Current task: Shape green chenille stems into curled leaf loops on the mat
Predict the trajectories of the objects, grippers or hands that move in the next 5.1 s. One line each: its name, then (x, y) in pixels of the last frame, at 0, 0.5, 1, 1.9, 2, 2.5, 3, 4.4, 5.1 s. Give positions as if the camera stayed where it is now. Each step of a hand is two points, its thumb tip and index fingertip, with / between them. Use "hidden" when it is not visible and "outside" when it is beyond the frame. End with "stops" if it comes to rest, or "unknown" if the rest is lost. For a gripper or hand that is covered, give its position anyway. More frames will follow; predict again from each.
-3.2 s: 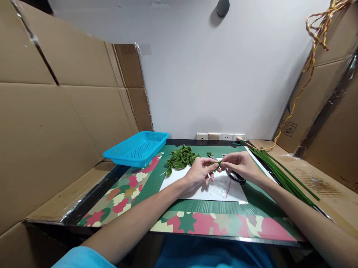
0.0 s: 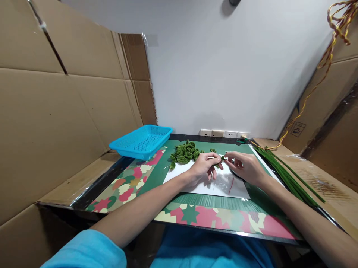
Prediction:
green chenille stem leaf: (217, 159) (218, 164) (216, 163) (214, 159) (218, 160) (220, 159) (212, 159) (212, 166) (215, 165)
left hand: (224, 158)/(222, 163) (224, 160)/(222, 166) (225, 164)/(222, 166) (226, 160)/(222, 163) (225, 159)/(222, 163) (226, 156)/(223, 161) (225, 158)/(222, 162) (221, 165)/(225, 170) (223, 159)/(223, 166)
right hand: (227, 160)/(224, 159) (228, 162)/(223, 160) (227, 163)/(221, 165) (227, 159)/(223, 161) (228, 159)/(224, 161) (229, 157)/(225, 160) (224, 157)/(223, 161) (222, 161)/(223, 167) (225, 159)/(224, 162)

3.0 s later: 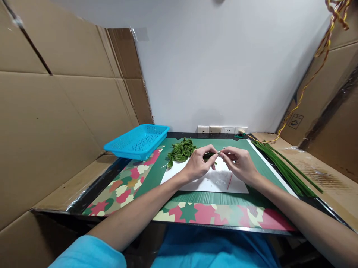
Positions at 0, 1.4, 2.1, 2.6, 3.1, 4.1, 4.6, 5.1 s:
green chenille stem leaf: (208, 156) (209, 164) (212, 163) (213, 163) (213, 163) (217, 166) (214, 160) (215, 161)
left hand: (221, 155)/(219, 159) (218, 162)/(222, 167) (220, 156)/(219, 163) (221, 155)/(220, 162) (220, 155)/(220, 163) (224, 159)/(224, 169) stops

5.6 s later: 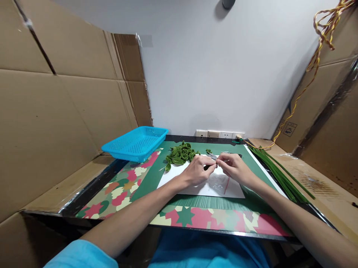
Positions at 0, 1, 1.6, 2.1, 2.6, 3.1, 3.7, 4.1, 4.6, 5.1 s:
left hand: (216, 165)/(215, 175) (220, 156)/(219, 168) (220, 162)/(214, 174) (214, 163)/(212, 168) (214, 164)/(212, 168) (213, 164)/(213, 168) (219, 162)/(217, 170) (219, 164)/(214, 174) (218, 164)/(218, 171) (220, 162)/(217, 172)

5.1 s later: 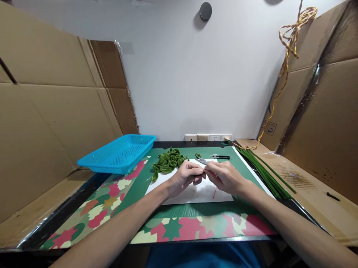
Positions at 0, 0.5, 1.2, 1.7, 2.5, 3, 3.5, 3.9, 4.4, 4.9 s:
green chenille stem leaf: (194, 172) (194, 170) (208, 163) (210, 163) (210, 164) (209, 167) (209, 169) (209, 168) (208, 168) (208, 171)
left hand: (206, 169)/(204, 180) (207, 168)/(203, 181) (209, 166)/(208, 179) (211, 168)/(210, 173) (213, 174)/(211, 175) (213, 172)/(208, 183) (211, 175)/(202, 182) stops
right hand: (208, 171)/(208, 177) (207, 169)/(210, 177) (214, 157)/(219, 167) (211, 157)/(220, 166) (208, 161)/(218, 173) (207, 161)/(219, 171) (209, 162)/(219, 174) (207, 161)/(216, 174) (203, 163)/(208, 174) (205, 165)/(207, 174)

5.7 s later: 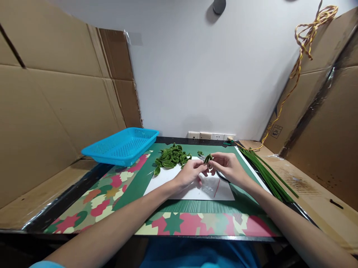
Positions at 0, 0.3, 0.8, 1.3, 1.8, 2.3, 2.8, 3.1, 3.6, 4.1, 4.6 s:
green chenille stem leaf: (208, 160) (207, 160) (206, 164) (205, 165) (210, 161) (212, 161) (212, 163) (213, 163) (213, 167) stops
left hand: (213, 165)/(210, 173) (211, 163)/(208, 164) (212, 166)/(210, 168) (208, 166)/(209, 167) (204, 165)/(207, 168) (216, 169)/(214, 175) (217, 171)/(214, 175) (217, 172)/(215, 174) (218, 178)/(216, 174) stops
right hand: (209, 161)/(208, 163) (209, 162)/(207, 163) (209, 163)/(210, 170) (207, 165)/(208, 171) (217, 160)/(213, 162) (217, 161)/(211, 155) (215, 160)/(211, 161) (215, 162)/(210, 158) (217, 163)/(210, 162) (215, 165)/(209, 171) (215, 165)/(208, 164)

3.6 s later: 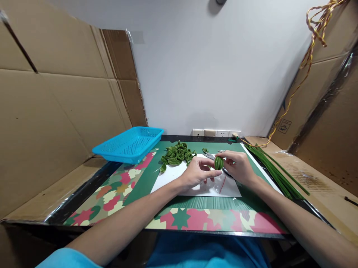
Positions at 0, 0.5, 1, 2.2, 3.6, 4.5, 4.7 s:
green chenille stem leaf: (219, 163) (219, 166) (218, 165) (216, 160) (226, 164) (227, 163) (225, 158)
left hand: (224, 174)/(221, 170) (224, 175)/(221, 173) (223, 175)/(220, 173) (220, 163)/(212, 167) (225, 172)/(222, 174) (223, 171)/(219, 177) (221, 170)/(216, 174)
right hand: (222, 159)/(215, 159) (221, 161)/(214, 167) (220, 161)/(213, 160) (216, 161)/(214, 164) (217, 159)/(222, 172) (218, 157)/(225, 169) (215, 158)/(225, 167)

